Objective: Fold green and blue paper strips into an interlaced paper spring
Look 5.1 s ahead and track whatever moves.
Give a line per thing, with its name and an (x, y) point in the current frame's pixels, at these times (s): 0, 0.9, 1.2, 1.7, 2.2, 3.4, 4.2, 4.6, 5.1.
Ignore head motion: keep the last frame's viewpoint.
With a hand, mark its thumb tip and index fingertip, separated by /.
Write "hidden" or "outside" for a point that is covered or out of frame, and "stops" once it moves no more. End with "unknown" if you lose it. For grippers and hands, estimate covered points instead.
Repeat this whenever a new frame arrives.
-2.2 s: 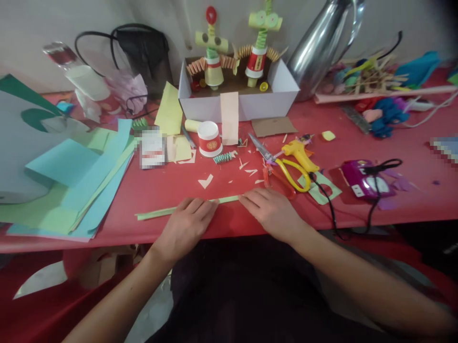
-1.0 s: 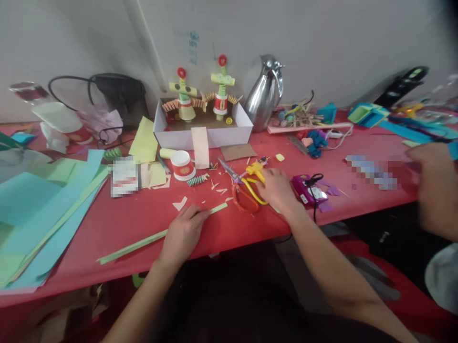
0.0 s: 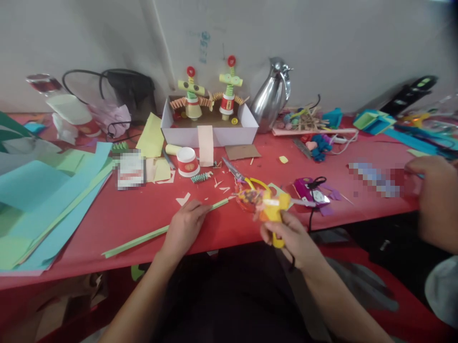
long folded green paper strip: (167, 229) (167, 230) (167, 230) (166, 230) (167, 230) (172, 229) (168, 218) (166, 220) (165, 222)
yellow hot glue gun: (273, 206) (245, 213) (245, 214) (243, 217) (267, 178) (263, 179) stops
right hand: (264, 218)/(261, 219) (239, 223)/(245, 232) (239, 224)/(246, 235) (237, 226)/(245, 238) (264, 186)/(273, 181) (238, 209)/(226, 199) (232, 204)/(229, 204) (224, 209)/(212, 201) (222, 211)/(211, 201)

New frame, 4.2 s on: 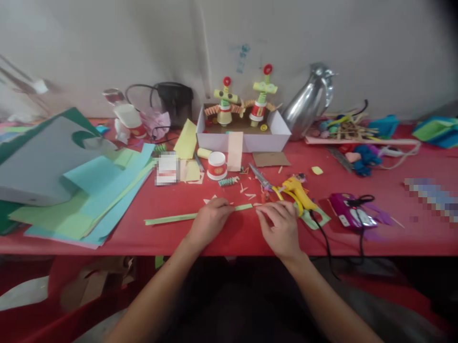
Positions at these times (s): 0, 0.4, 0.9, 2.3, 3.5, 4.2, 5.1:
yellow hot glue gun: (296, 189) (296, 189) (296, 189) (298, 185) (244, 204) (245, 201) (294, 178)
left hand: (231, 211)/(237, 211) (230, 209)/(236, 208) (224, 211)/(236, 207) (210, 212)/(217, 205) (210, 203)/(212, 205) (211, 203)/(213, 205) (211, 208)/(213, 207)
right hand: (261, 211)/(257, 210) (251, 214)/(240, 204) (249, 216)/(238, 205) (300, 193)/(304, 187) (235, 210)/(237, 221) (237, 210)/(245, 228) (287, 182)/(289, 174)

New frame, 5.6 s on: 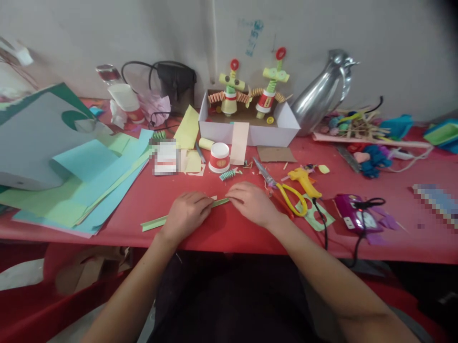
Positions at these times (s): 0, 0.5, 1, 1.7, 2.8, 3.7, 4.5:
long folded green paper strip: (197, 210) (194, 209) (192, 209) (193, 211) (212, 204) stops
left hand: (211, 205)/(213, 202) (213, 207)/(217, 203) (211, 213)/(218, 207) (212, 213)/(217, 206) (220, 204)/(227, 199) (208, 212)/(215, 205) (197, 215)/(208, 206)
right hand: (231, 197)/(225, 199) (228, 202)/(228, 204) (231, 204)/(231, 207) (233, 205)/(227, 205) (245, 199)/(233, 193) (229, 202)/(228, 203) (230, 202)/(226, 200)

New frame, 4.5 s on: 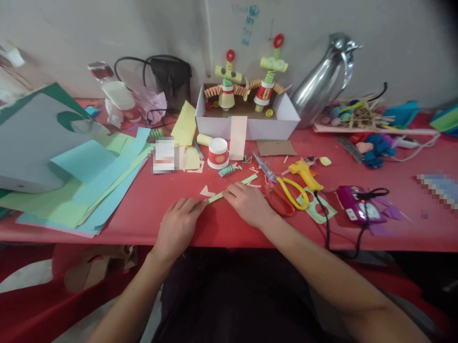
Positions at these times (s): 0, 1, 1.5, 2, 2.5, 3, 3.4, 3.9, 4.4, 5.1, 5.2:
long folded green paper strip: (213, 199) (213, 208) (232, 178) (203, 207) (201, 208) (196, 211) stops
yellow hot glue gun: (302, 171) (302, 171) (302, 171) (302, 171) (302, 171) (302, 171) (301, 168) (355, 167) (275, 202) (274, 199) (277, 197)
left hand: (197, 211)/(208, 202) (176, 222)/(181, 219) (224, 227)/(225, 216) (181, 206)/(186, 204) (215, 203)/(222, 202) (226, 197)/(229, 201) (227, 197)/(232, 196) stops
right hand: (230, 197)/(226, 196) (217, 206)/(212, 203) (229, 158)/(213, 160) (225, 192)/(229, 193) (246, 190)/(240, 185) (247, 191)/(240, 192) (308, 180)/(308, 170) (328, 178)/(328, 173) (271, 212)/(271, 219) (270, 206)/(268, 209) (270, 206)/(269, 208)

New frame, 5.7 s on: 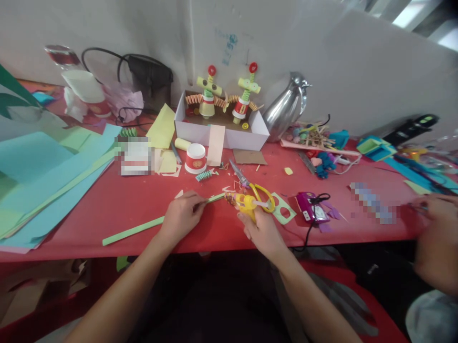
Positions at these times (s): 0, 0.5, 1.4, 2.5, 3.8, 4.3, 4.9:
yellow hot glue gun: (245, 204) (272, 179) (279, 180) stops
scissors with red and yellow handles: (247, 185) (247, 185) (245, 185) (250, 231) (262, 220) (247, 191) (248, 194)
left hand: (203, 203)/(208, 203) (202, 207)/(214, 198) (202, 207)/(214, 199) (199, 208)/(211, 202) (200, 207)/(212, 202) (199, 205)/(202, 204) (171, 218)/(176, 212)
right hand: (240, 211)/(241, 214) (269, 184)/(277, 181) (244, 199)/(228, 191) (257, 243)/(252, 222) (266, 231)/(261, 213) (243, 201)/(238, 190) (261, 184)/(261, 175)

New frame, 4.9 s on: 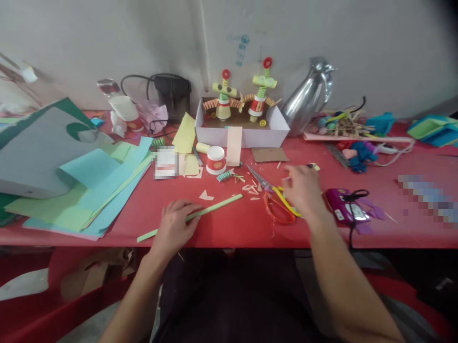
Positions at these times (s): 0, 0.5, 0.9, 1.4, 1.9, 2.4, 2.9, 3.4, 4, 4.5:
long folded green paper strip: (192, 216) (188, 212) (189, 212) (196, 212) (197, 212) (197, 213) (196, 213) (197, 212) (196, 214) (200, 212)
yellow hot glue gun: (301, 175) (300, 175) (320, 159) (233, 211) (232, 207) (230, 208) (220, 217) (237, 203) (294, 167) (292, 173)
left hand: (197, 214)/(201, 208) (185, 214)/(189, 212) (185, 214)/(191, 213) (191, 213)/(197, 213) (192, 214)/(197, 213) (191, 213)/(198, 213) (185, 217)/(196, 213) (186, 214)/(196, 213) (189, 214)/(197, 212) (187, 217)/(201, 212)
right hand: (282, 180)/(282, 170) (300, 183)/(309, 173) (311, 175)/(317, 167) (228, 220)/(234, 224) (226, 215)/(231, 218) (224, 217)/(227, 213) (214, 227)/(216, 221) (226, 215)/(229, 212) (291, 174)/(301, 169) (232, 208)/(217, 204)

